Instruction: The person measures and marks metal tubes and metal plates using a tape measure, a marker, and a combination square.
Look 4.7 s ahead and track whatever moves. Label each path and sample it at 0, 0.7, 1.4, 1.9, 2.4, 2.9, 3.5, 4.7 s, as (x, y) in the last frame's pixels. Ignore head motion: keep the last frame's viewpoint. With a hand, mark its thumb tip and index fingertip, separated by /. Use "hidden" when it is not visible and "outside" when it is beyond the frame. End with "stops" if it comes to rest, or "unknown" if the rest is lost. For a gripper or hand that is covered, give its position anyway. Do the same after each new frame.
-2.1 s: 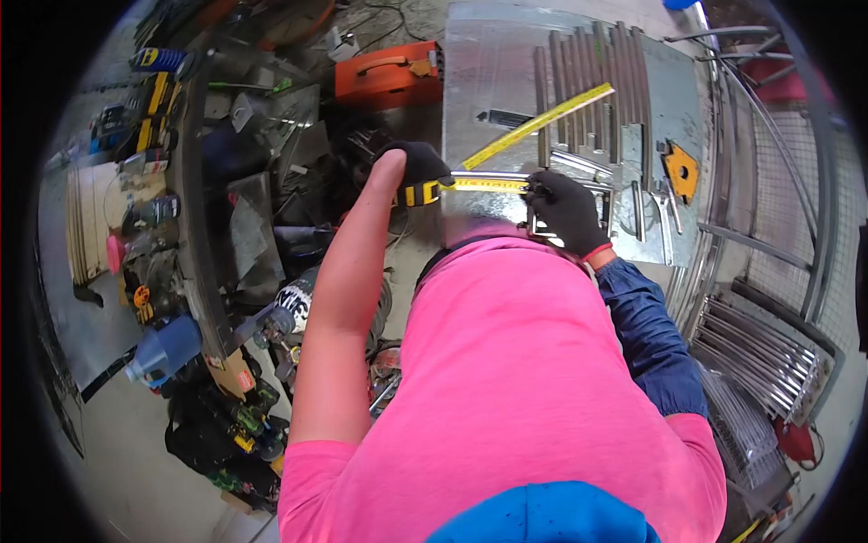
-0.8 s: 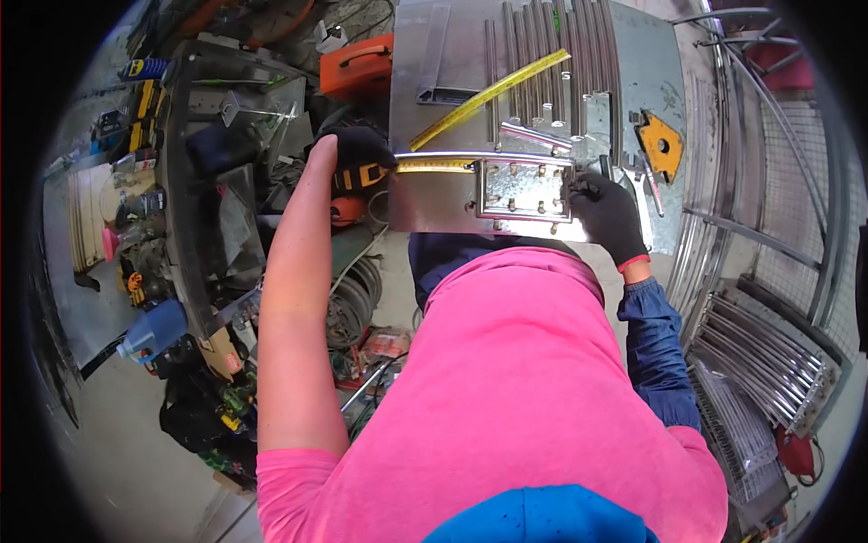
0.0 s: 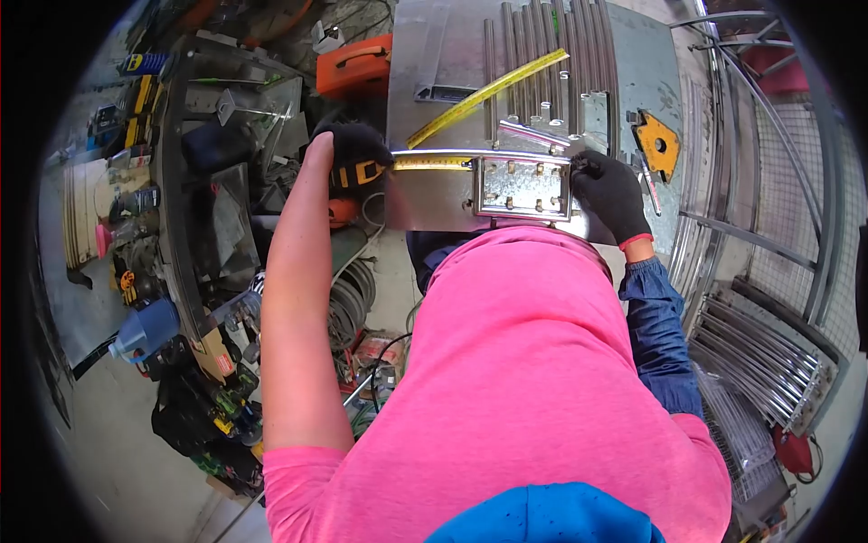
right hand: (579, 175)/(577, 160) (602, 174)/(591, 136) (577, 166)/(562, 142) (564, 168)/(558, 150) stops

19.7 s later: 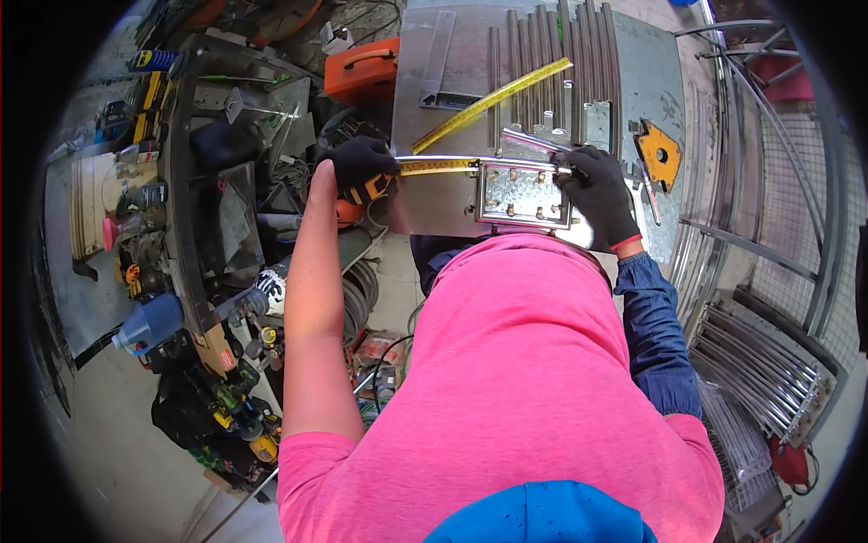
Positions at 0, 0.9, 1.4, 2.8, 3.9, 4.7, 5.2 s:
yellow and black tape measure: (370, 187) (371, 187) (370, 188) (371, 189) (365, 170) stops

